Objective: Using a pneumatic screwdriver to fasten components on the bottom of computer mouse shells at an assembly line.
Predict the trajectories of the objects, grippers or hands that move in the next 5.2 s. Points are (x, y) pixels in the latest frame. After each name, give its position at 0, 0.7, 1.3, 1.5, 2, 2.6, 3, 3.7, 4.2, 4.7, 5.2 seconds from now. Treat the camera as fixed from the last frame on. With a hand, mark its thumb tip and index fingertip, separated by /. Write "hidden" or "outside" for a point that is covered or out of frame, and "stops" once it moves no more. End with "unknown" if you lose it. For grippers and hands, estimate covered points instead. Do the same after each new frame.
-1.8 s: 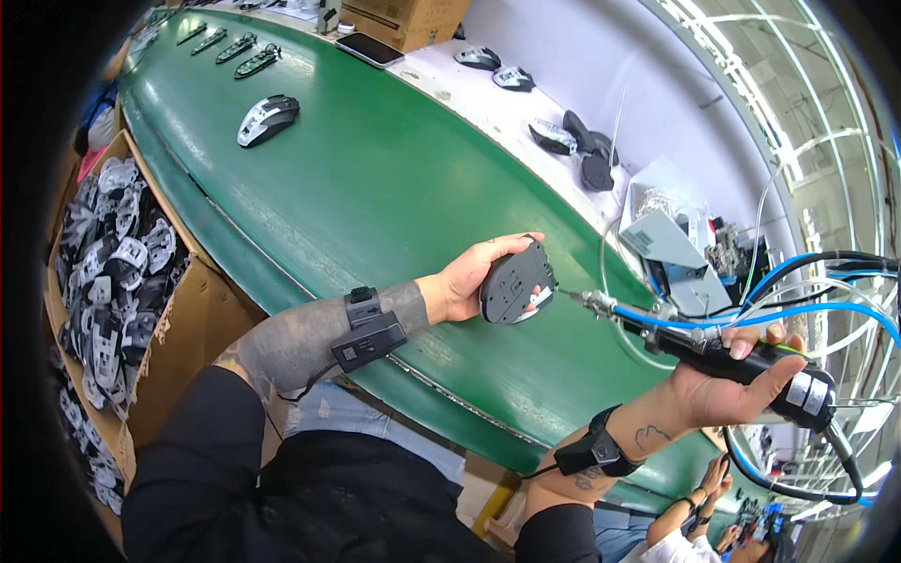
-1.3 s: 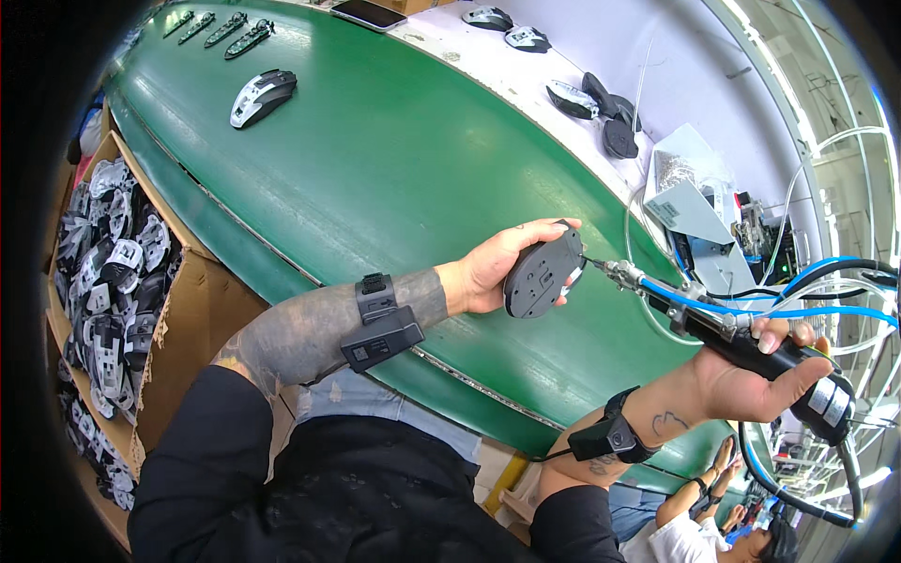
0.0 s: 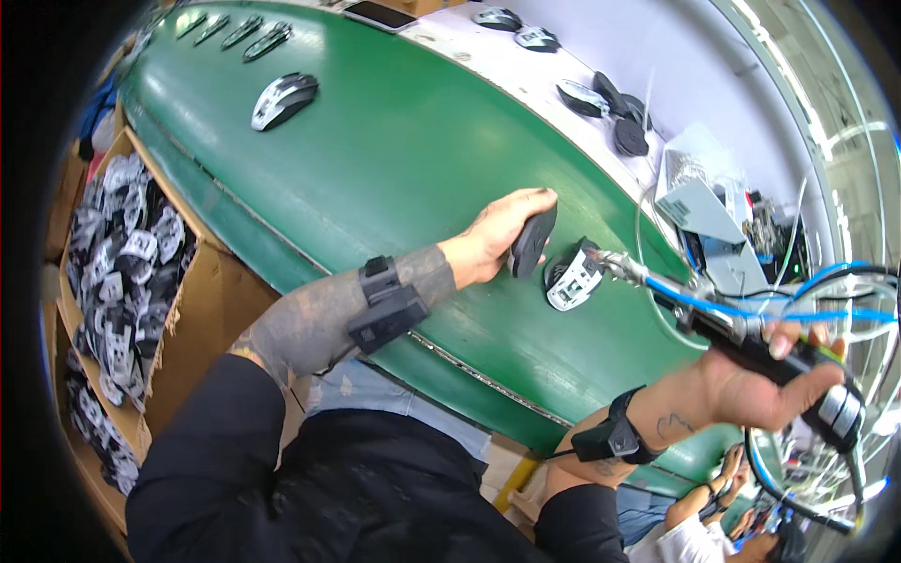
black pneumatic screwdriver: (760, 352) (740, 359) (748, 373) (744, 369) (740, 371) (750, 364) (776, 332) (786, 332) (768, 347) (771, 342) (775, 362)
black and silver mouse: (532, 241) (513, 215) (508, 219) (522, 229) (525, 239) (529, 229) (634, 263) stops
black and silver mouse: (284, 101) (284, 101) (284, 101) (284, 101) (284, 101) (284, 101) (284, 101) (573, 249) (580, 281) (586, 279) (579, 274)
left hand: (554, 196)/(562, 207) (543, 172)/(565, 179) (537, 176)/(545, 177) (551, 186)/(564, 187) (556, 196)/(570, 197) (551, 189)/(543, 166) (365, 113)/(353, 78) (555, 196)/(570, 199) (564, 243)/(587, 234) (565, 238)/(591, 229) (557, 221)/(573, 226)
right hand: (837, 393)/(837, 338) (832, 385)/(830, 330) (837, 413)/(838, 352) (837, 415)/(838, 350) (832, 414)/(836, 346) (830, 375)/(833, 325) (800, 298)/(811, 272) (803, 295)/(811, 282) (820, 339)/(824, 307) (819, 333)/(821, 304) (825, 362)/(831, 327)

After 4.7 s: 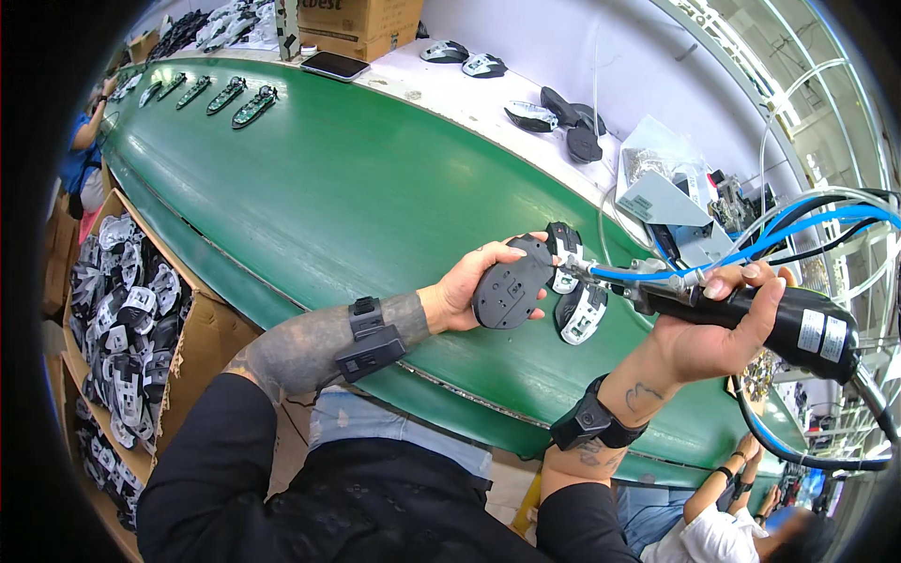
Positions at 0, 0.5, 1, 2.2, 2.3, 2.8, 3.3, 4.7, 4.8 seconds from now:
black pneumatic screwdriver: (732, 311) (741, 330) (745, 327) (718, 318) (717, 311) (716, 339) (716, 313) hidden hidden
black and silver mouse: (511, 283) (512, 279) (521, 299) (494, 249) (491, 242) (497, 263) (504, 257) (519, 291) (519, 291)
left hand: (519, 252)/(547, 240) (513, 238)/(532, 240) (526, 255)/(554, 256) (488, 206)/(514, 203) (488, 198)/(511, 196) (495, 221)/(514, 221) (534, 242)/(535, 236) (167, 292)/(147, 269) (168, 290)/(150, 267)
right hand: (781, 290)/(781, 261) (796, 318)/(799, 281) (789, 306)/(790, 273) (765, 295)/(766, 251) (764, 286)/(768, 245) (780, 324)/(780, 279) (744, 279)/(750, 235) (809, 335)/(818, 288) (807, 335)/(817, 292)

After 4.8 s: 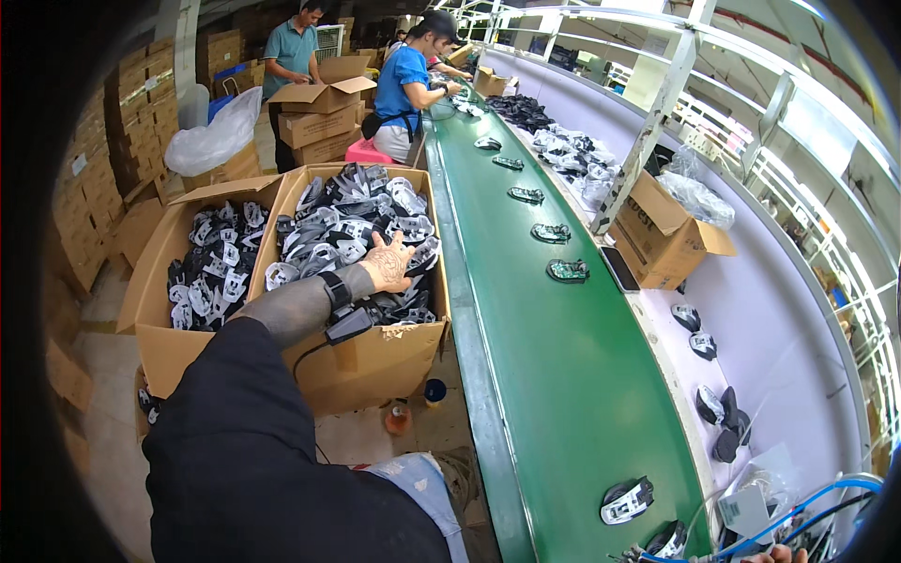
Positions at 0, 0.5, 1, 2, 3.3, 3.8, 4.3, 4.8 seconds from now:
black pneumatic screwdriver: hidden hidden outside outside hidden hidden outside (759, 562)
black and silver mouse shell: hidden (446, 176) (486, 199) (538, 419) (582, 284) (577, 299) (595, 349) (622, 479)
black and silver mouse shell: hidden (435, 222) (516, 253) (562, 291) stops
black and silver mouse shell: hidden hidden (498, 239) (505, 260) stops
mouse base with circuit board: (567, 270) (567, 270) (567, 270) (567, 270) hidden hidden hidden (629, 469)
left hand: (407, 280)/(410, 251) (446, 211)/(436, 205) (504, 214)/(505, 219) (573, 408)/(547, 373) (583, 294)/(591, 278) (577, 311)/(590, 293) (594, 362)/(606, 344) (644, 460)/(642, 474)
right hand: outside/(808, 551) outside outside outside outside outside outside (785, 540)/(790, 536)

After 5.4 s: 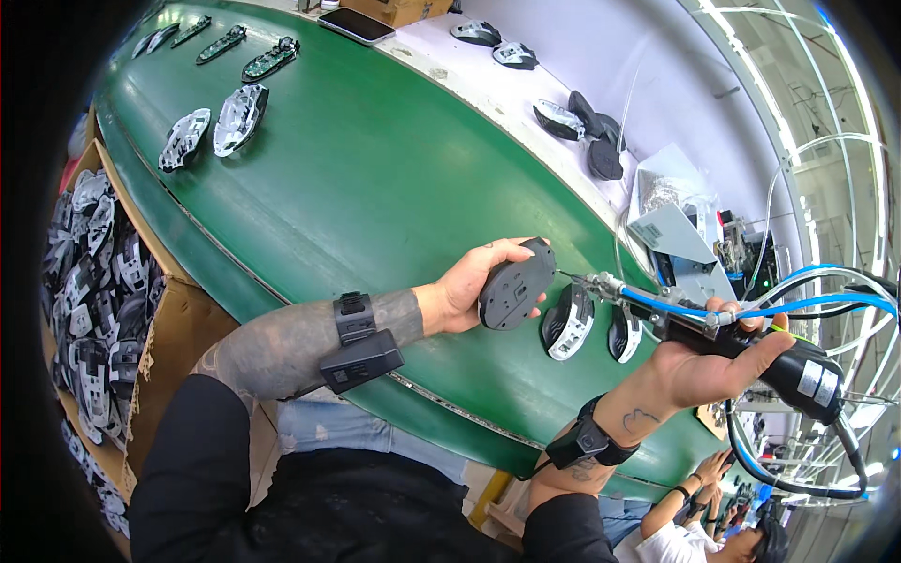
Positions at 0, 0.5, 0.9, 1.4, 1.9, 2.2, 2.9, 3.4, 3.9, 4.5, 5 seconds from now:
black pneumatic screwdriver: (739, 348) (734, 343) (736, 358) (741, 364) (740, 368) (732, 376) (711, 362) (700, 376) (698, 369) (741, 364) (749, 358)
black and silver mouse shell: (517, 286) (514, 283) (510, 276) (521, 294) (522, 301) (490, 238) (491, 236) (491, 243) (498, 254) (546, 329) (546, 329)
black and silver mouse shell: (241, 120) (241, 120) (241, 120) (241, 120) (241, 120) (241, 120) (241, 120) (241, 120) (241, 120) (241, 120) (321, 152)
mouse base with circuit board: (517, 286) (514, 283) (509, 275) (521, 293) (522, 301) (493, 238) (500, 237) (497, 243) (504, 253) hidden hidden
left hand: (525, 251)/(548, 249) (523, 246)/(548, 248) (519, 245)/(532, 234) (530, 260)/(552, 256) (538, 261)/(557, 262) (505, 197)/(517, 198) (512, 196)/(530, 193) (508, 203)/(518, 200) (517, 216)/(526, 211) (450, 204)/(440, 154) (311, 133)/(296, 122)
right hand: (789, 347)/(781, 311) (785, 341)/(773, 307) (801, 361)/(795, 327) (797, 362)/(789, 324) (796, 370)/(784, 336) (795, 386)/(775, 348) (781, 373)/(772, 317) (794, 410)/(776, 355) (785, 410)/(774, 345) (783, 342)/(774, 313) (770, 327)/(759, 298)

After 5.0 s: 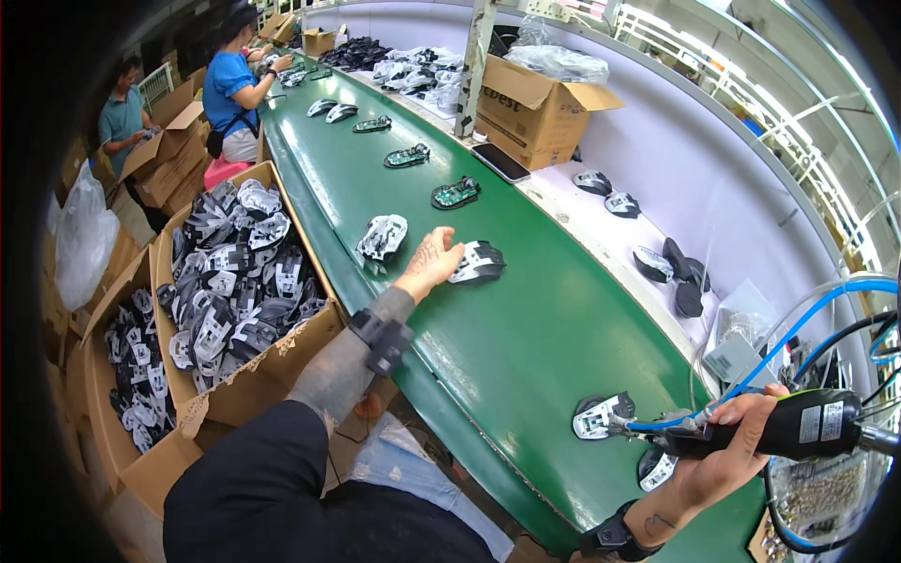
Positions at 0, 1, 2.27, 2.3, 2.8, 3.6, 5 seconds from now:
black pneumatic screwdriver: (760, 428) (772, 425) (768, 449) (767, 450) (764, 440) (766, 446) (736, 445)
black and silver mouse shell: (476, 262) (474, 196) (598, 358) (598, 367) (594, 388) (592, 392) (587, 354)
mouse base with circuit board: (455, 193) hidden (598, 356) (598, 365) (596, 382) (594, 386) (581, 349)
left hand: (462, 245)/(451, 232) (477, 214)/(471, 185) (608, 336)/(623, 333) (610, 345)/(624, 343) (606, 368)/(625, 365) (606, 367)/(615, 368) (597, 326)/(615, 323)
right hand: (772, 396)/(770, 381) (780, 395)/(776, 382) (814, 443)/(812, 416) (814, 443)/(811, 416) (806, 430)/(803, 401) (811, 440)/(809, 409) (794, 458)/(790, 402)

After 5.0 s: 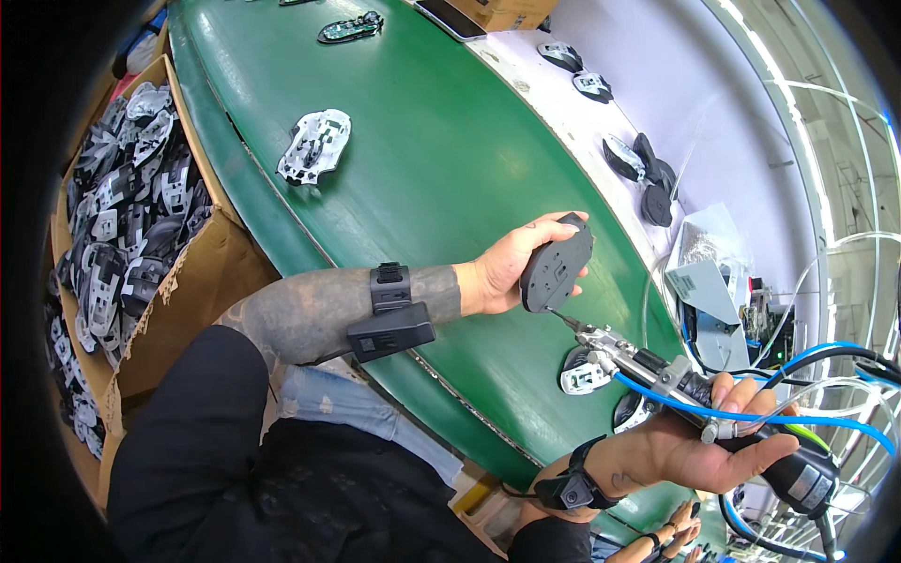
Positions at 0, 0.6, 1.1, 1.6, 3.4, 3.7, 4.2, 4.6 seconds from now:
black pneumatic screwdriver: (732, 422) (720, 443) (711, 428) (749, 422) hidden hidden hidden hidden
black and silver mouse shell: (556, 265) (546, 258) (557, 285) (559, 338) stops
black and silver mouse shell: (314, 146) (314, 146) (314, 146) (314, 146) (378, 32) (381, 32) (383, 65) (385, 68)
mouse base with circuit board: (556, 265) (546, 258) (557, 285) hidden hidden hidden hidden hidden
left hand: (569, 228)/(587, 224) (561, 223)/(565, 219) (578, 251)/(584, 252) (584, 289)/(580, 249) (378, 50)/(380, 20) (381, 54)/(384, 26) (421, 49)/(394, 40) (422, 66)/(409, 59)
right hand: (787, 458)/(795, 397) (788, 491)/(800, 434) (776, 483)/(797, 411) (785, 406)/(788, 360) (679, 482)/(687, 451) (655, 455)/(672, 456) unknown

